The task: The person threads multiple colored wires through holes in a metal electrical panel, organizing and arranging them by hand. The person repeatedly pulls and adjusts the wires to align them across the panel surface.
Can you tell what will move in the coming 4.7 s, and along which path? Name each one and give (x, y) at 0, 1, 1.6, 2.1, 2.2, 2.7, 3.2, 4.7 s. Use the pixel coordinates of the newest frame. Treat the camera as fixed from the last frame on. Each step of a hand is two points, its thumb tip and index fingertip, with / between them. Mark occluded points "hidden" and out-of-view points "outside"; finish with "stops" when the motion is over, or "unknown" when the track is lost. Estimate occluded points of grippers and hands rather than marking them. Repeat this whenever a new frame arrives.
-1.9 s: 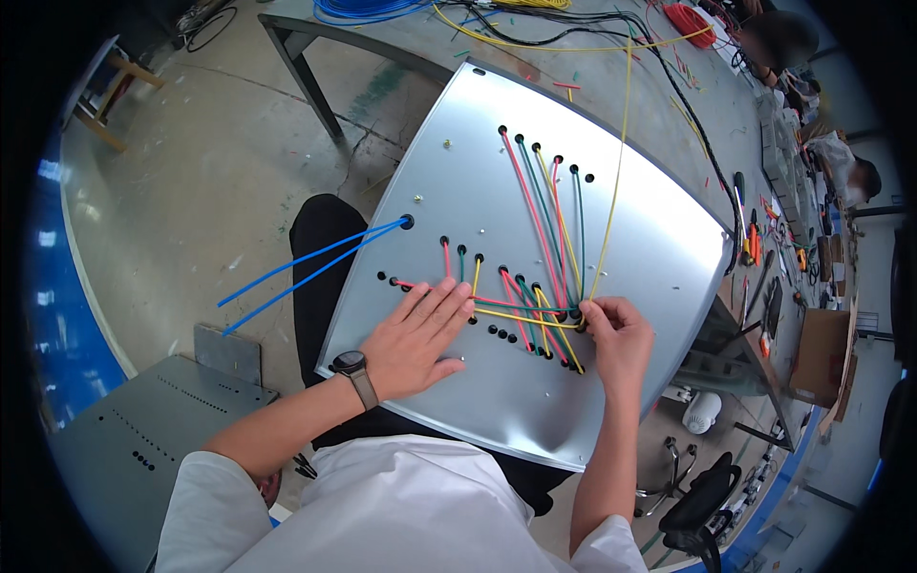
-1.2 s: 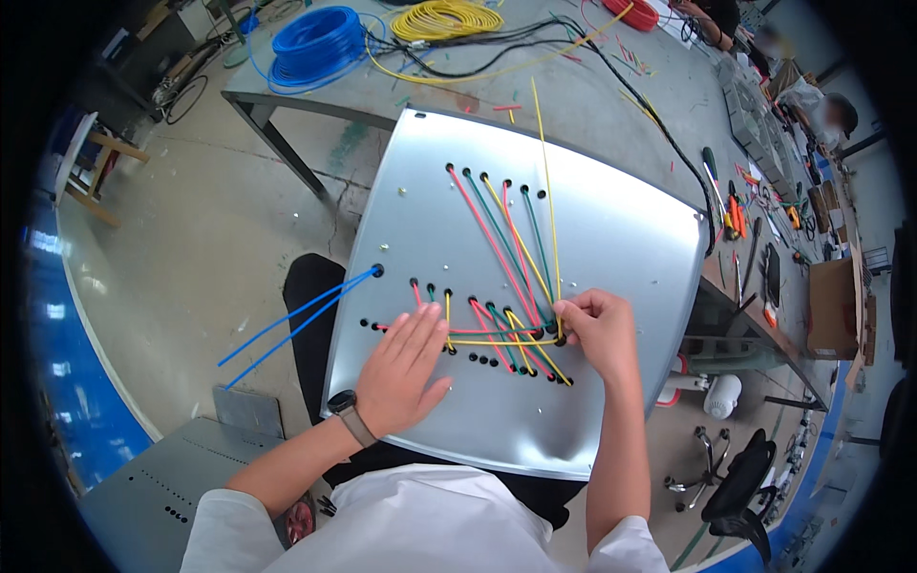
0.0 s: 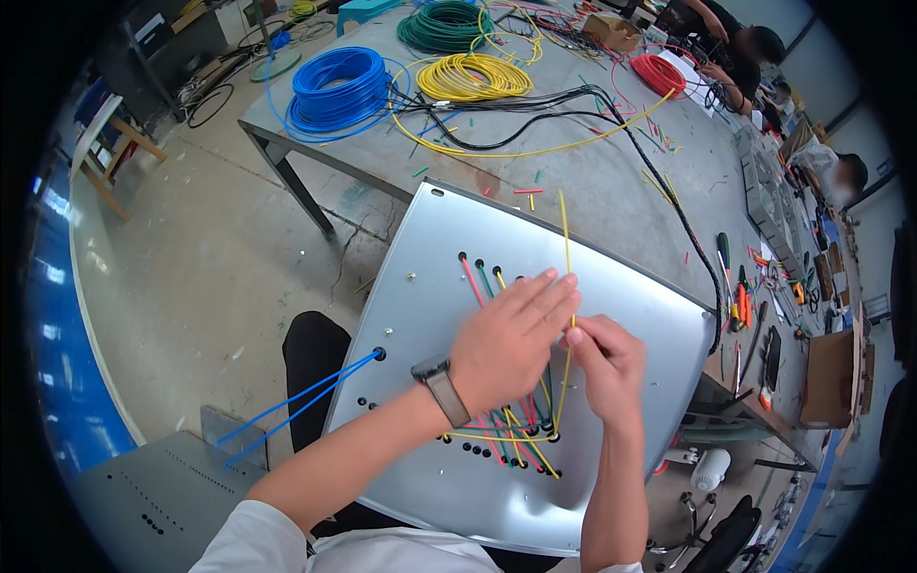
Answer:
yellow wire: (567, 365) (587, 364) (587, 359) (562, 412) (563, 412) (540, 406) stops
blue wire: (301, 410) (301, 410) (301, 410) (301, 410) (301, 410) (303, 420) (300, 422) (383, 439)
left hand: (542, 338)/(574, 295) (564, 418)/(584, 368) (566, 400)/(576, 343) (397, 447)/(400, 422) (364, 434)/(364, 417) (340, 410)/(336, 390) (345, 397)/(346, 379) (408, 440)/(400, 441)
right hand: (569, 332)/(561, 326) (580, 408)/(581, 396) (583, 377)/(580, 366) (561, 307)/(562, 294) (566, 308)/(566, 292) (485, 359)/(477, 344) (449, 386)/(441, 374) (408, 403)/(398, 394)

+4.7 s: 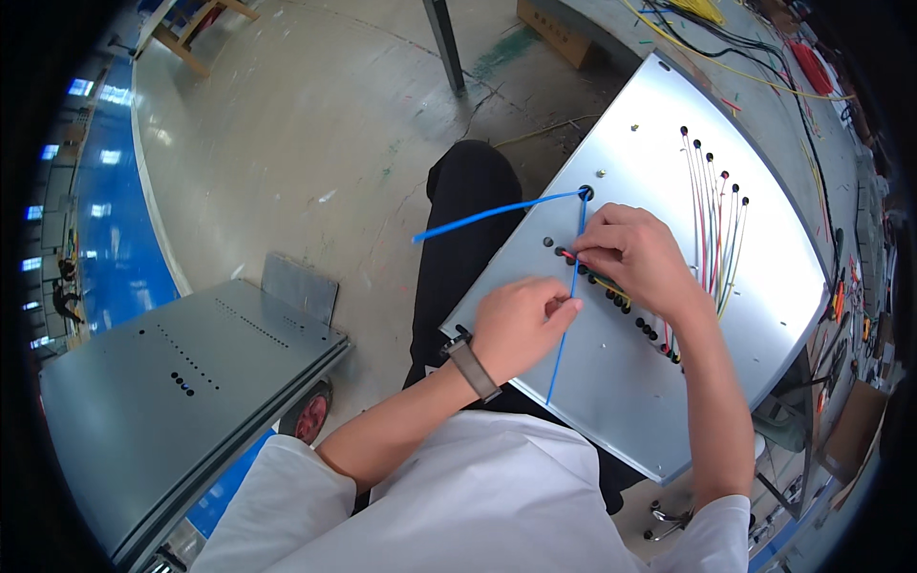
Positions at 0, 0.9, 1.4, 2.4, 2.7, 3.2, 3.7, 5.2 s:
blue wire: (572, 291) (567, 283) (566, 286) (592, 245) (591, 233) (568, 187) (564, 199) hidden
blue wire: (499, 211) (499, 211) (499, 211) (499, 211) (499, 211) (499, 211) (499, 211) (533, 256)
left hand: (573, 304)/(558, 305) (565, 298)/(548, 304) (564, 301)/(545, 308) (592, 219)/(576, 225) (593, 298)/(586, 295) (571, 236)/(561, 229) (560, 259)/(553, 244) (519, 280)/(500, 283)
right hand: (589, 260)/(582, 248) (586, 262)/(580, 252) (588, 259)/(579, 251) (579, 199)/(575, 190) (584, 186)/(576, 183) (571, 165)/(561, 150) (559, 227)/(560, 184) (576, 245)/(564, 224)

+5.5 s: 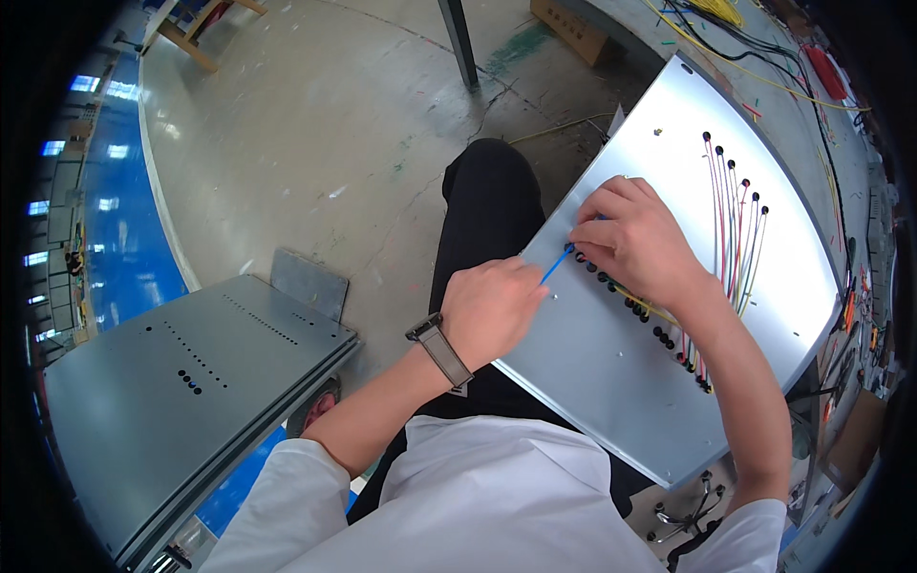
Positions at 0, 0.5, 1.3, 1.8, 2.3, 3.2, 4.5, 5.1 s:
silver metal panel: (681, 275) (681, 275) (681, 275) (681, 275) (681, 275) (686, 276) (752, 307) (854, 359)
yellow wire: (745, 301) (745, 301) (745, 301) (745, 301) (745, 301) (745, 301) (786, 351) (830, 358)
blue wire: hidden hidden hidden (598, 232) (598, 232) (598, 232) (683, 198) hidden
blue wire: (553, 268) (553, 268) (603, 230) (599, 203) (592, 201) (587, 223) (667, 182) hidden
left hand: (544, 291)/(522, 294) (542, 289)/(520, 291) (616, 197)/(589, 197) (569, 272)/(558, 267) (566, 255)/(559, 241) (510, 266)/(512, 247) (502, 214)/(499, 196) unknown
right hand: (589, 252)/(580, 240) (589, 249)/(585, 241) (609, 178)/(602, 177) (617, 154)/(603, 154) (597, 167)/(601, 163) (598, 327)/(608, 274) (702, 439)/(693, 433) (688, 405)/(675, 394)

